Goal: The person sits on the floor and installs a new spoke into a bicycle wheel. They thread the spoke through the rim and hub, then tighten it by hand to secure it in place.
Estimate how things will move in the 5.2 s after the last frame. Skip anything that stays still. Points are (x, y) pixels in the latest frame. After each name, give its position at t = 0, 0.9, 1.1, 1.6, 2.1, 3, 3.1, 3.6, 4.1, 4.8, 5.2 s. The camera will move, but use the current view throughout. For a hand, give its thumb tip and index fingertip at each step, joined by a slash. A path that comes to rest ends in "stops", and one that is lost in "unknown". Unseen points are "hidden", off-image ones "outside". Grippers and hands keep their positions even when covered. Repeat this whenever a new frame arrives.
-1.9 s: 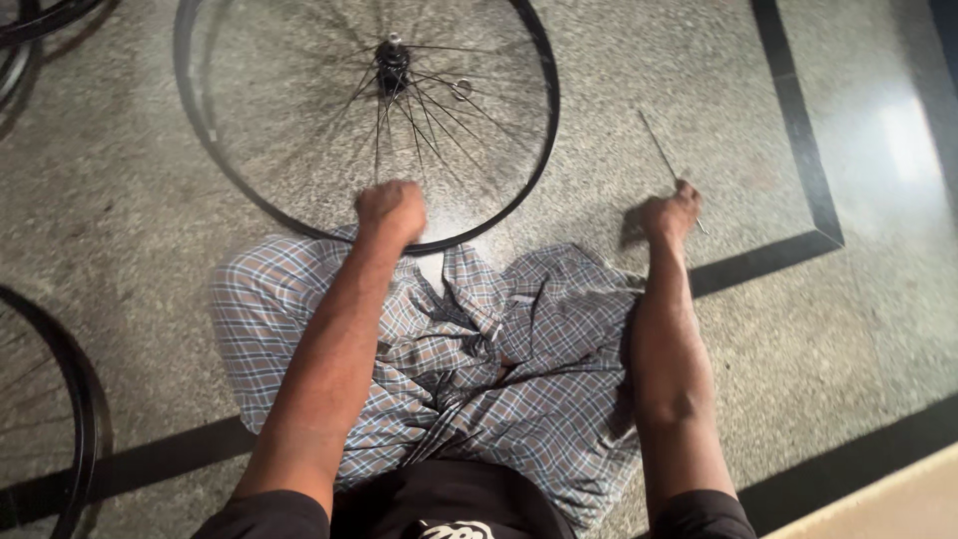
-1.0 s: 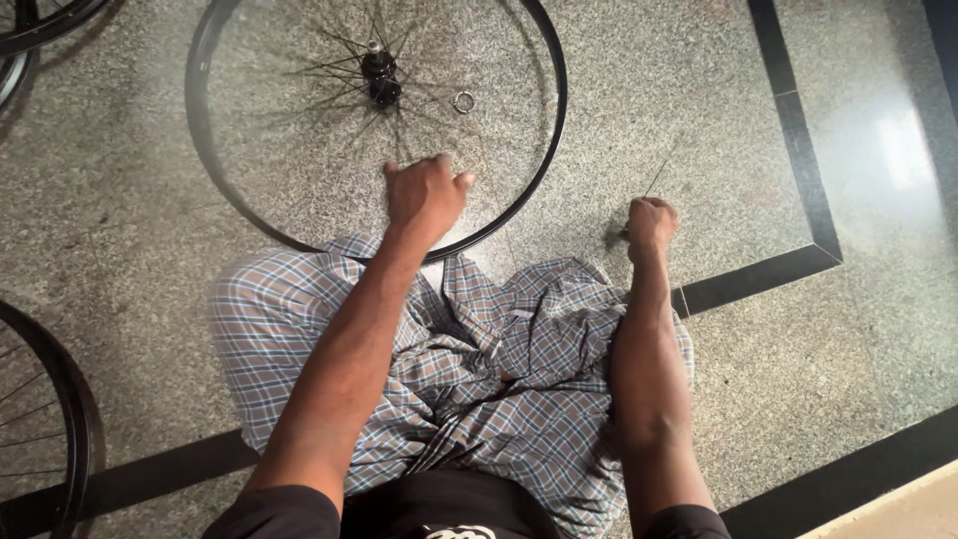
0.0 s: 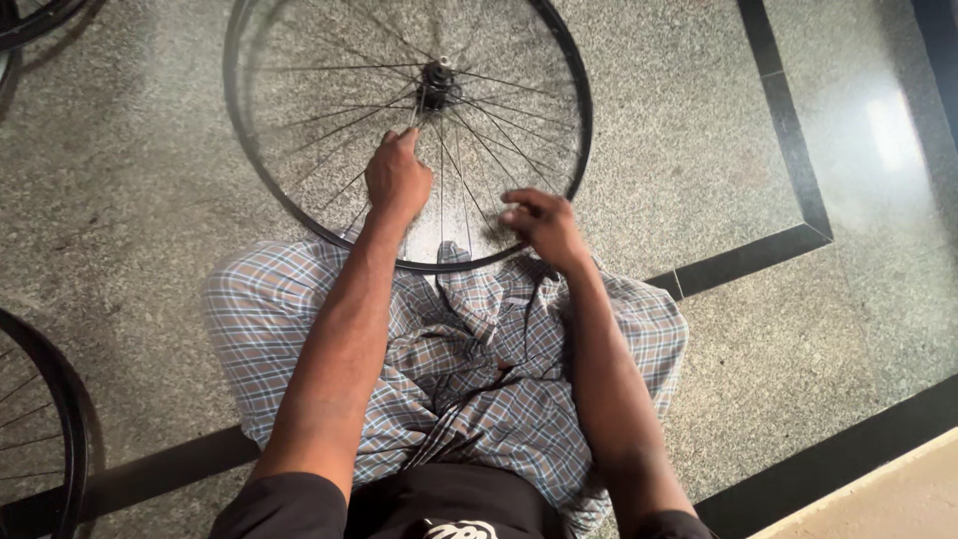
black spoked bicycle wheel: (422, 87) (432, 84) (432, 85) (428, 108) (427, 98) (427, 74) stops
thin black spoke: (516, 222) (470, 179) (468, 175) (469, 176) (471, 172) (481, 168) (480, 166) (493, 167) (503, 174) (486, 174) (483, 178)
left hand: (413, 161)/(412, 130) (451, 117)/(439, 119) (453, 121)/(442, 124) (456, 128)/(440, 120) (455, 129)/(441, 110) (462, 121)/(444, 102) (462, 120)/(444, 101) (464, 114)/(446, 106) (440, 107)/(431, 94) (454, 101)/(431, 99) (451, 103)/(429, 105)
right hand: (508, 211)/(505, 196) (470, 187)/(467, 180) (470, 184)/(467, 179) (472, 183)/(468, 177) (474, 179)/(468, 171) (483, 177)/(478, 170) (482, 173)/(477, 167) (496, 175)/(488, 170) (509, 185)/(499, 181) (487, 185)/(486, 178) (482, 185)/(482, 181)

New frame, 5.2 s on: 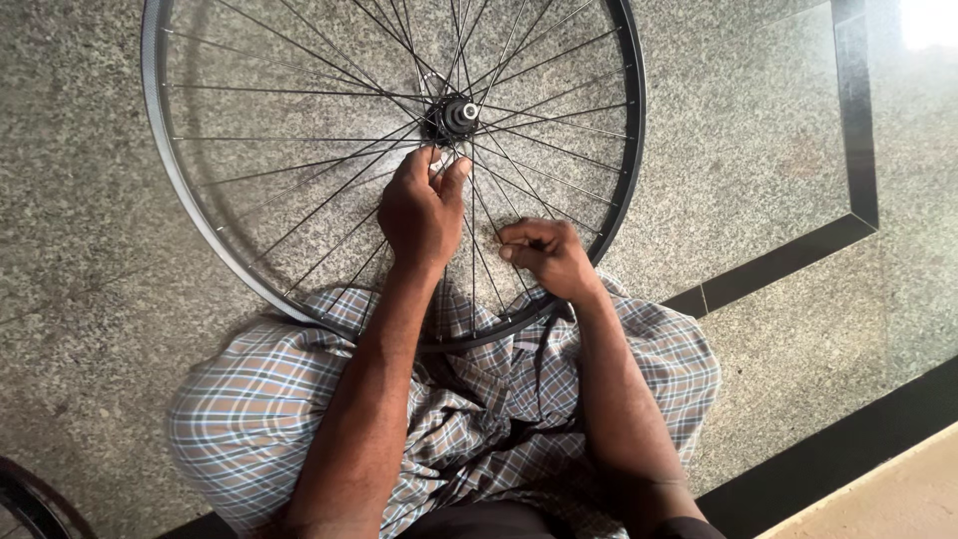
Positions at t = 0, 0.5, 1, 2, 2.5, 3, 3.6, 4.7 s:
black spoked bicycle wheel: (428, 120) (429, 117) (431, 125) (428, 131) (444, 117) (480, 160) (623, 232) (542, 100)
thin black spoke: (501, 240) (500, 237) (504, 231) (507, 224) (644, 251) (782, 336) (802, 338) (664, 186)
left hand: (465, 161)/(436, 155) (466, 157)/(435, 155) (466, 149)/(437, 147) (468, 158)/(435, 153) (522, 331)/(513, 312) (533, 314)/(513, 304) (444, 176)/(456, 218) (347, 109)/(339, 107)
right hand: (501, 251)/(500, 242) (502, 246)/(498, 238) (519, 237)/(501, 223) (512, 236)/(506, 225) (644, 219)/(642, 197) (774, 330)/(770, 323) (812, 343)/(828, 335) (661, 185)/(665, 174)

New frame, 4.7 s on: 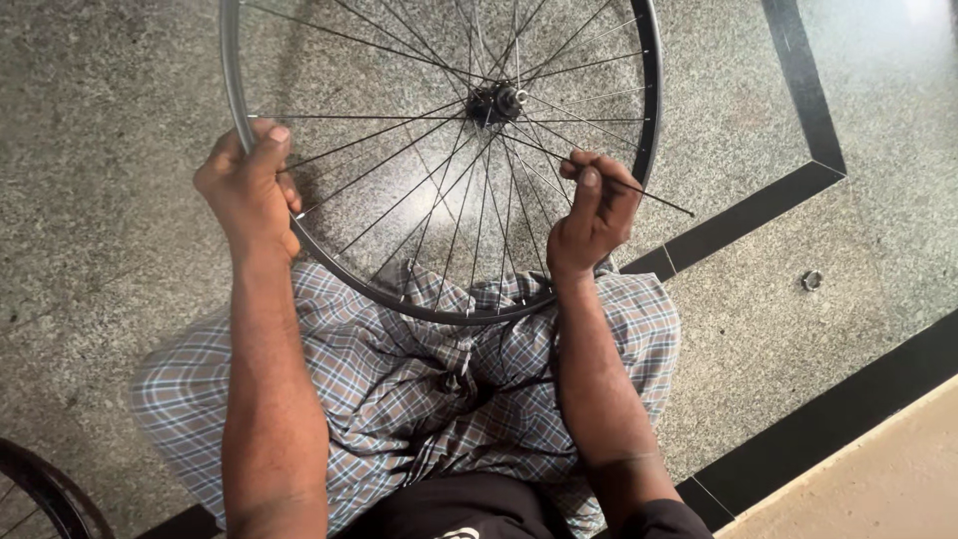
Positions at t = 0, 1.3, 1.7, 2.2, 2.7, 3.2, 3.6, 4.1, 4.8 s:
thin black spoke: (596, 174) (558, 164) (565, 162) (546, 154) (554, 158) (521, 147) (552, 133) (541, 141) (534, 151)
left hand: (280, 132)/(275, 130) (281, 134)/(271, 134) (284, 137)/(273, 137) (279, 131)/(271, 134) (270, 133)/(243, 132) (369, 152)/(349, 133) (457, 196)/(442, 172) (471, 195)/(454, 167) (478, 186)/(466, 154)
right hand: (593, 174)/(595, 162) (551, 162)/(550, 151) (557, 161)/(557, 151) (541, 153)/(533, 145) (548, 155)/(543, 147) (520, 148)/(514, 141) (542, 138)/(537, 132) (521, 139)/(517, 132) (534, 153)/(546, 137)

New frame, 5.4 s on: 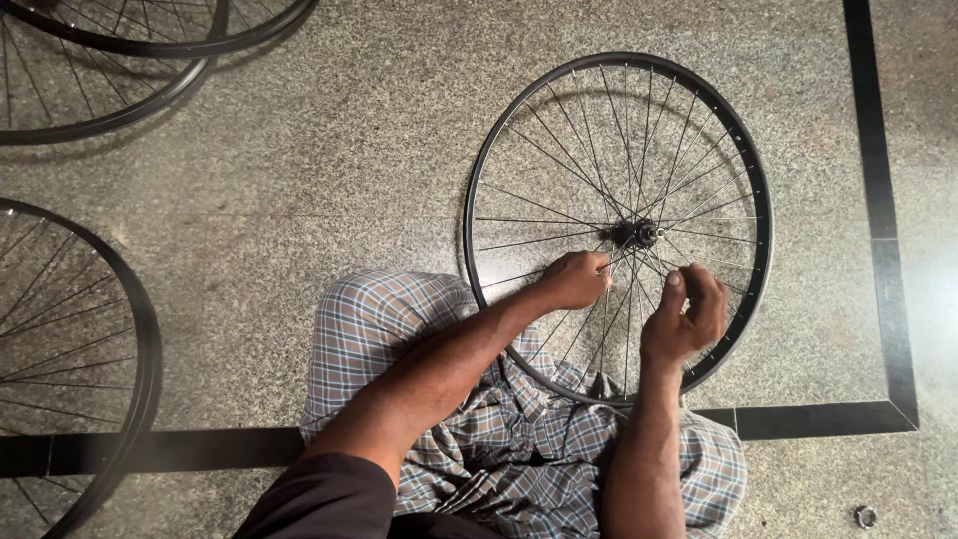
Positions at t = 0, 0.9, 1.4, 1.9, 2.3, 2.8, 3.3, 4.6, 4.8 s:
black spoked bicycle wheel: (629, 231) (614, 233) (660, 237) (715, 244) (676, 203) (550, 188) (553, 201) (536, 208) (542, 209)
left hand: (607, 281)/(597, 271) (597, 273)/(596, 278) (614, 272)/(621, 280) (627, 267)/(641, 268) (609, 232)/(631, 235) (551, 222)/(566, 222) (548, 377)/(534, 374) (568, 321)/(568, 321) (561, 347)/(566, 324)
right hand: (684, 274)/(684, 270) (671, 274)/(708, 252) (741, 390)/(755, 382) (646, 278)/(676, 273) (632, 251)/(610, 236) (611, 268)/(608, 265) (605, 258)/(605, 257) (614, 313)/(612, 302) (632, 321)/(635, 312)

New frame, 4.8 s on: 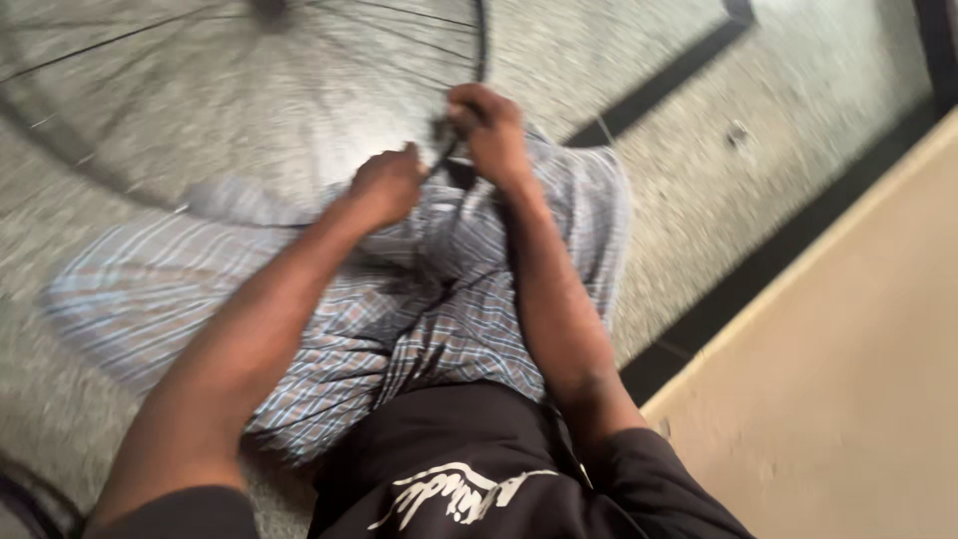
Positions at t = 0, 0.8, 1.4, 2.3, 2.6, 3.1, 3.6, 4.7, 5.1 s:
black spoked bicycle wheel: (262, 30) (300, 39) (327, 27) (294, 33) (336, 40) (296, 68) (296, 68) (253, 37) (223, 41)
left hand: (414, 182)/(406, 155) (409, 140)/(398, 153) (362, 131)/(355, 137) (398, 120)/(392, 127) (422, 162)/(414, 148) (457, 360)/(464, 354) (449, 331)/(445, 335) (330, 209)/(329, 209) (346, 190)/(338, 182)
right hand: (453, 110)/(452, 97) (742, 183)/(735, 180) (479, 246)/(480, 230) (571, 189)/(589, 167) (627, 163)/(630, 159) (519, 158)/(522, 150) (410, 239)/(405, 233) (363, 210)/(365, 210) (370, 210)/(377, 209)

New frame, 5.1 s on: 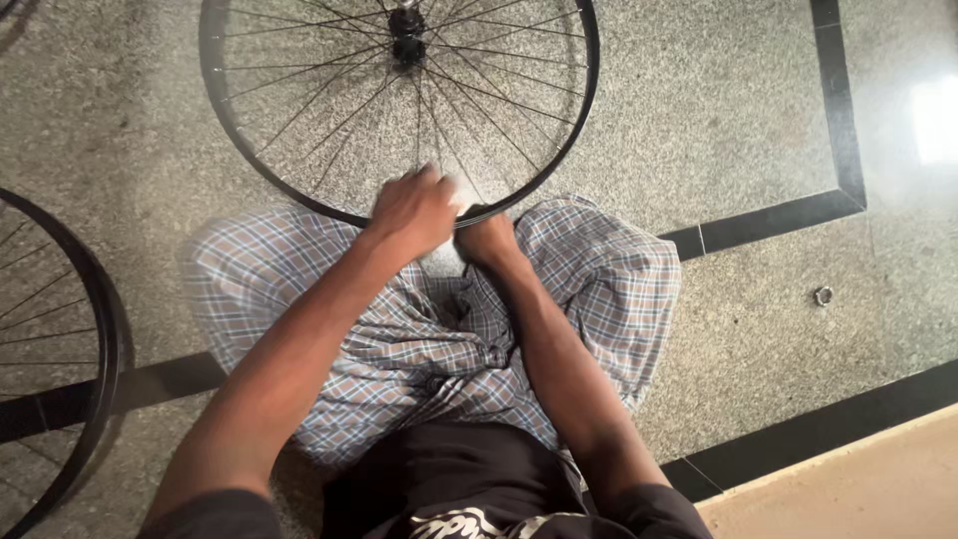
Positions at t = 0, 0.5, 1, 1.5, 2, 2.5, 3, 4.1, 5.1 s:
black spoked bicycle wheel: (404, 45) (377, 34) (381, 23) (377, 24) (362, 48) (369, 45) (382, 17) (398, 32) (387, 33)
left hand: (454, 205)/(448, 195) (478, 164)/(486, 141) (484, 160)/(483, 157) (485, 176)/(476, 170) (431, 165)/(418, 169) (428, 166)/(421, 167) (434, 159)/(424, 151) (469, 169)/(467, 172) (503, 181)/(500, 172)
right hand: (461, 225)/(468, 226) (488, 246)/(490, 248) (549, 180)/(550, 170) (551, 160)/(552, 153) (555, 156)/(556, 149) (462, 169)/(461, 167) (451, 180)/(446, 167) (566, 168)/(568, 163) (559, 167)/(547, 163)

